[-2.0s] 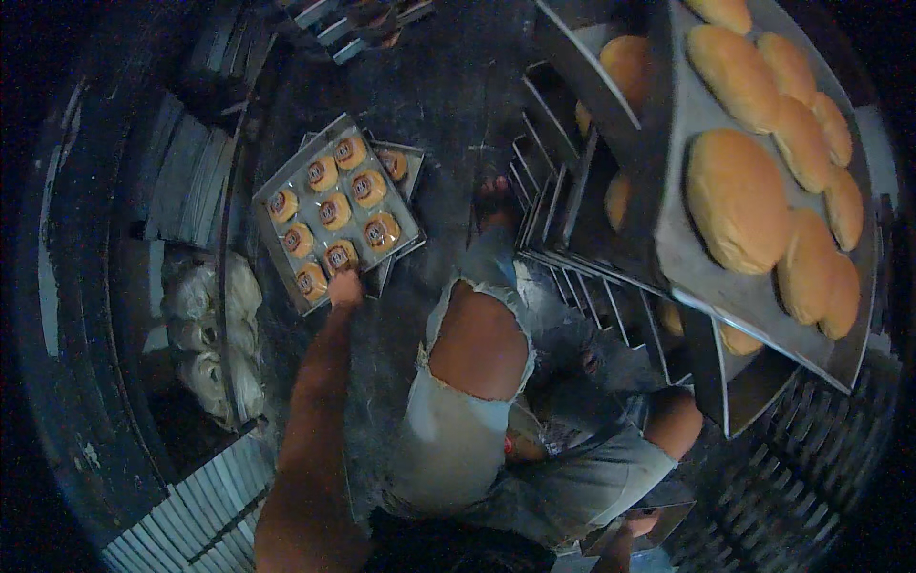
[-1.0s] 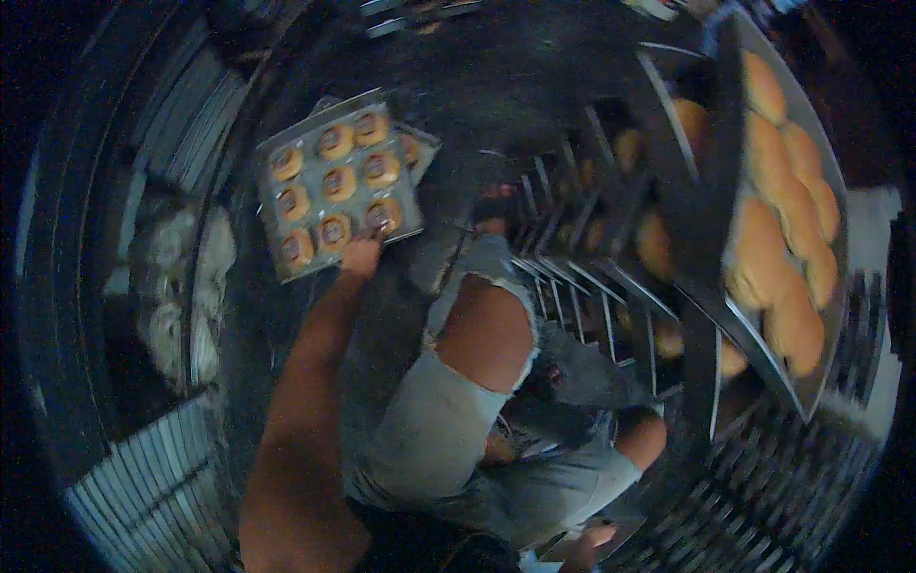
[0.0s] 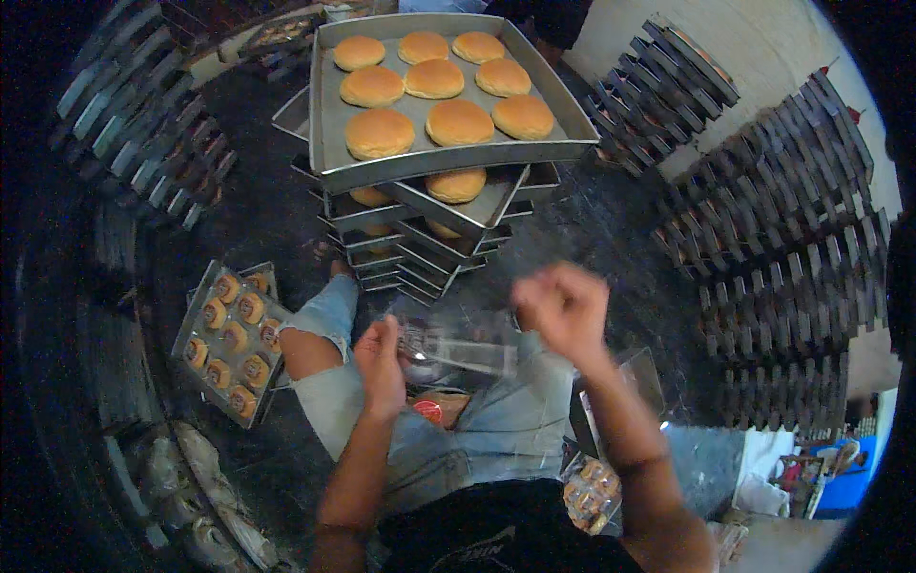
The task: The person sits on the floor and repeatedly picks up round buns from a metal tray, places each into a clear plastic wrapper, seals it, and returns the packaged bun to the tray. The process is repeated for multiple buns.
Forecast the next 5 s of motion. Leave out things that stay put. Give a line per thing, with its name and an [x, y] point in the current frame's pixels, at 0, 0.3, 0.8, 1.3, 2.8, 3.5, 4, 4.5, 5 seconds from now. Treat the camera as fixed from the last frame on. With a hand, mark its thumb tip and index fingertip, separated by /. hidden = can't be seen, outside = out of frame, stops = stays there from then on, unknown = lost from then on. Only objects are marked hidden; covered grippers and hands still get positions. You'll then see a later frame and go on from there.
round golden bun: [522, 117] [522, 117] [534, 102] [498, 372] [423, 334] [539, 367] [537, 383] [521, 379] [537, 114]
clear printed plastic wrapper: [451, 348] [408, 337] [403, 331] [457, 376] [418, 335] [534, 368] [533, 382] [518, 378] [536, 113]
left hand: [391, 320]/[401, 332] [343, 316]/[359, 316] [337, 314]/[357, 310] [404, 347]/[411, 360] [409, 353]/[437, 302] [502, 369]/[496, 346] [512, 335]/[511, 338] [480, 352]/[475, 341] [401, 386]/[408, 391]
right hand: [520, 290]/[529, 280] [519, 80]/[533, 80] [514, 96]/[545, 63] [511, 375]/[502, 353] [441, 406]/[434, 385] [574, 377]/[576, 367] [594, 368]/[592, 376] [526, 396]/[552, 352] [562, 345]/[570, 320]

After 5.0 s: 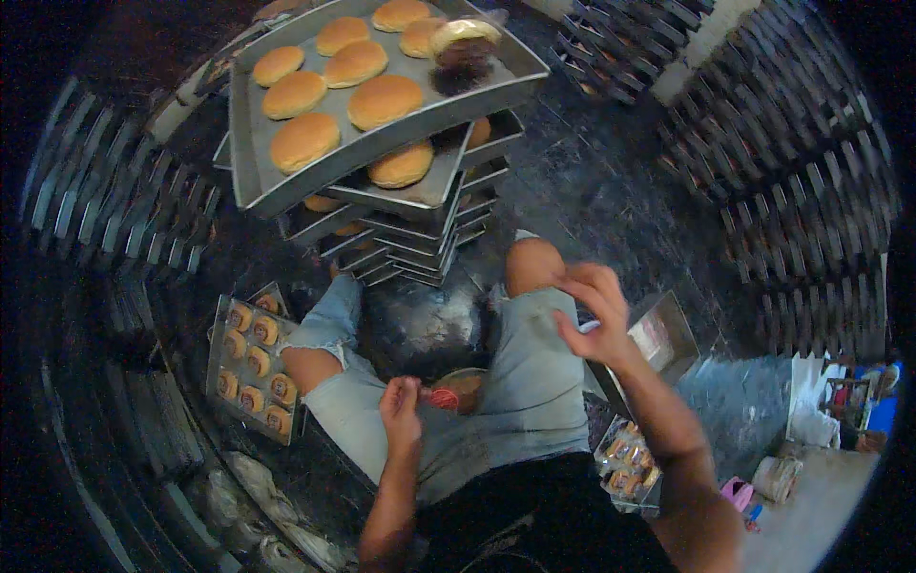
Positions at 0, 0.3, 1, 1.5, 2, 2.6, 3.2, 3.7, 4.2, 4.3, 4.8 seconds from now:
round golden bun: [385, 102] [385, 102] [385, 102] [385, 102] [394, 71] [522, 340] [433, 343] [426, 325] [515, 330] [542, 330] [554, 338]
clear printed plastic wrapper: hidden [634, 351] [608, 326] [416, 321] [370, 357] [467, 321] [414, 325] [428, 326] [515, 335] [538, 340] [553, 337]
left hand: [406, 382]/[415, 385] [427, 359]/[431, 366] [565, 316]/[567, 309] [364, 329]/[378, 326] [313, 345]/[331, 341] [448, 336]/[433, 306] [422, 359]/[417, 296] [384, 323]/[419, 303] [464, 321]/[517, 305] [488, 326]/[538, 330] [513, 316]/[509, 313]
right hand: [561, 312]/[563, 284] [644, 350]/[650, 342] [649, 338]/[658, 332] [382, 92]/[388, 60] [378, 89]/[414, 28] [526, 371]/[531, 328] [456, 387]/[443, 364] [483, 416]/[477, 401] [552, 365]/[553, 340] [571, 346]/[573, 327] [600, 319]/[601, 325]

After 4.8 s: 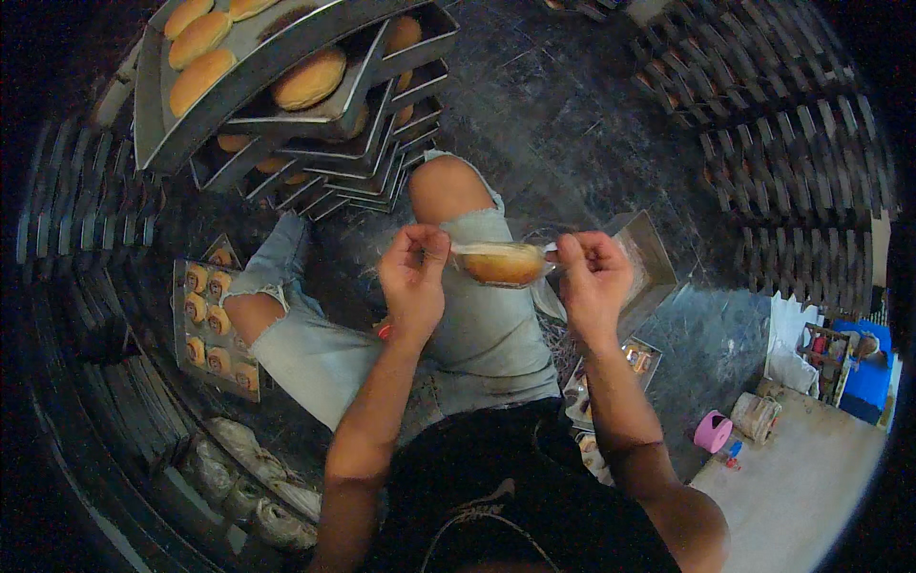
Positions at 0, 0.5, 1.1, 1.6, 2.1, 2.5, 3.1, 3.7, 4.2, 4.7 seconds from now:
round golden bun: [502, 264] [492, 331] [294, 8] stops
round golden bun: [202, 82] [202, 82] [202, 82] [202, 82] [202, 82] [202, 82] [202, 82] [202, 82] [202, 82] [239, 64]
clear printed plastic wrapper: [502, 262] [490, 331] [291, 5] stops
clear printed plastic wrapper: hidden hidden hidden [593, 272] [595, 278] [610, 273] [516, 285] [459, 300] [421, 293] [331, 289]
left hand: [450, 240]/[447, 237] [461, 305]/[455, 305] [342, 316]/[343, 304] [380, 283]/[378, 271] [484, 325]/[486, 303] [455, 330]/[446, 304] [487, 279]/[483, 288] [418, 283]/[420, 286] [376, 288]/[379, 295] [262, 318]/[274, 309]
right hand: [558, 240]/[560, 248] [510, 338]/[521, 317] [429, 163]/[397, 127] [610, 267]/[620, 266] [609, 275]/[614, 269] [630, 273]/[643, 274] [541, 307]/[555, 285] [616, 274]/[636, 249] [450, 281]/[456, 274] [204, 70]/[234, 42]

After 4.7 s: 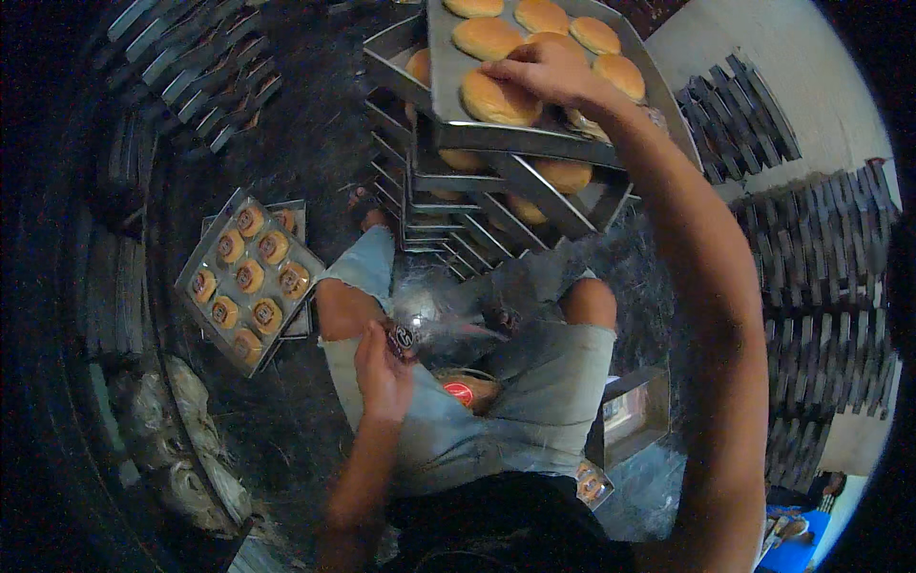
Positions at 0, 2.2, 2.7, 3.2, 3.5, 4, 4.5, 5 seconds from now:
round golden bun: [499, 97] [537, 362] [594, 369] [555, 412] [566, 324] [483, 83] stops
clear printed plastic wrapper: [437, 332] [536, 365] [593, 371] [554, 413] [564, 320] [483, 78] stops
clear printed plastic wrapper: hidden hidden hidden hidden hidden hidden [610, 410] [623, 384]
left hand: [369, 325]/[385, 323] [520, 345]/[557, 344] [587, 356]/[584, 344] [532, 392]/[521, 395] [460, 332]/[457, 315] [417, 376]/[415, 363] [532, 371]/[531, 355] [607, 380]/[606, 374]
right hand: [486, 78]/[506, 74] [585, 397]/[587, 385] [626, 377]/[622, 374] [576, 430]/[582, 424] [575, 345]/[615, 307] [614, 369]/[622, 363] [625, 414]/[632, 412] [656, 412]/[660, 406]

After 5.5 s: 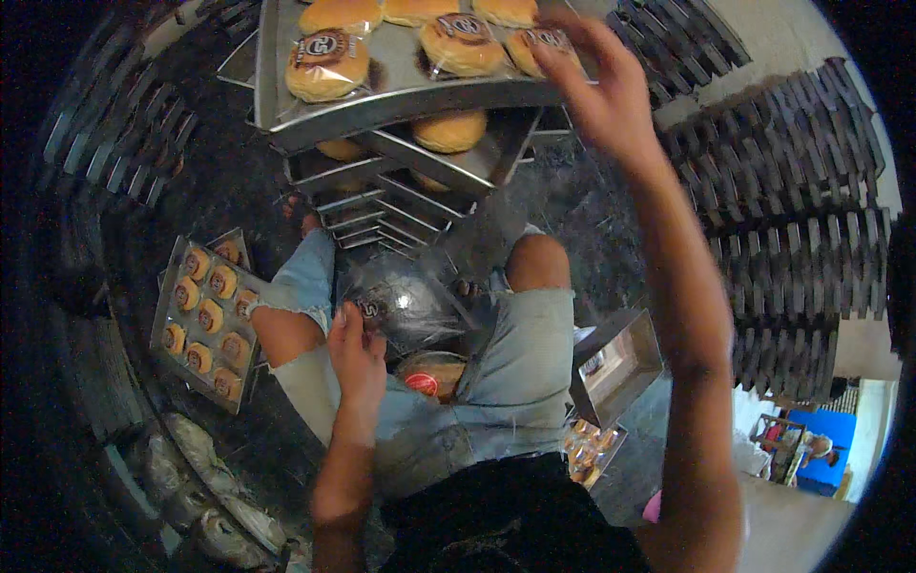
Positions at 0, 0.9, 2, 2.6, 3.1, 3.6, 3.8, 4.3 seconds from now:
round golden bun: [505, 9] [503, 283] [480, 390] [437, 334] [457, 317] [482, 323] [471, 333] [552, 338]
clear printed plastic wrapper: [401, 305] [382, 315] [429, 332] [409, 318] [442, 319] [452, 311] [463, 335] [537, 348]
left hand: [348, 304]/[360, 312] [315, 319]/[333, 317] [462, 386]/[443, 283] [420, 339]/[445, 286] [414, 314]/[464, 275] [432, 326]/[481, 274] [422, 313]/[475, 295] [499, 348]/[496, 318]
right hand: [537, 64]/[548, 34] [514, 293]/[531, 249] [492, 417]/[471, 395] [473, 408]/[473, 386] [515, 405]/[519, 394] [471, 404]/[476, 392] [507, 441]/[506, 432] [586, 346]/[587, 332]

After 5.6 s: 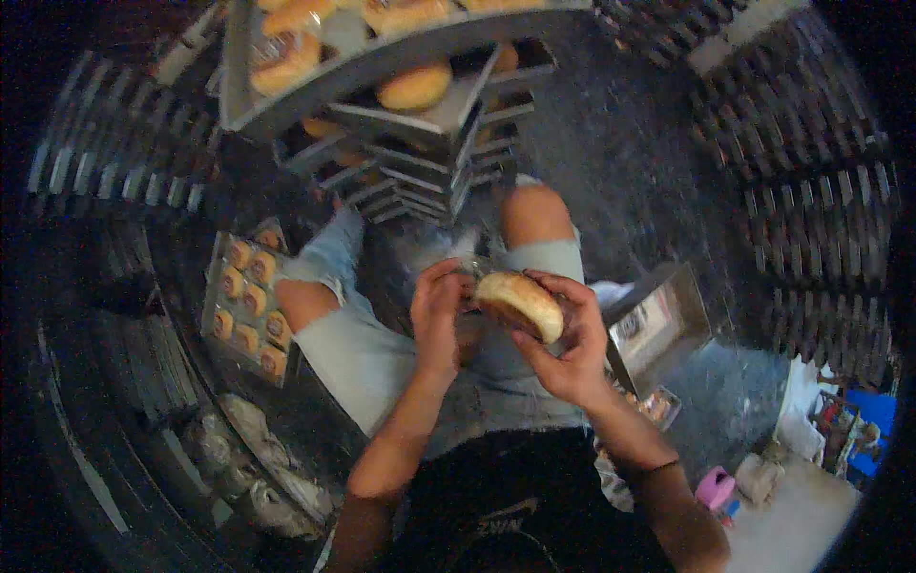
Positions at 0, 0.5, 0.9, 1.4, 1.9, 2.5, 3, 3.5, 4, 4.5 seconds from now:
round golden bun: [520, 305] hidden hidden hidden outside outside hidden hidden hidden hidden
round golden bun: hidden hidden hidden hidden outside outside [499, 270] [512, 333] [505, 320] [406, 280]
clear printed plastic wrapper: [514, 301] hidden hidden hidden outside outside hidden hidden hidden hidden
clear printed plastic wrapper: hidden hidden [635, 316] [631, 279] [429, 248] [441, 258] [418, 299] [461, 323] [478, 302] [405, 282]
left hand: [454, 279]/[456, 269] [406, 331]/[407, 317] [453, 297]/[455, 284] [584, 285]/[579, 268] [376, 258]/[388, 259] [379, 255]/[393, 261] [355, 289]/[371, 297] [394, 305]/[401, 309] [431, 304]/[410, 266] [421, 313]/[424, 242]
right hand: [525, 330]/[546, 283] [626, 251]/[635, 240] [649, 313]/[653, 309] [659, 307]/[665, 308] [453, 17]/outside outside [517, 292]/[515, 252] [547, 333]/[539, 286] [527, 348]/[536, 310] [438, 350]/[420, 308]

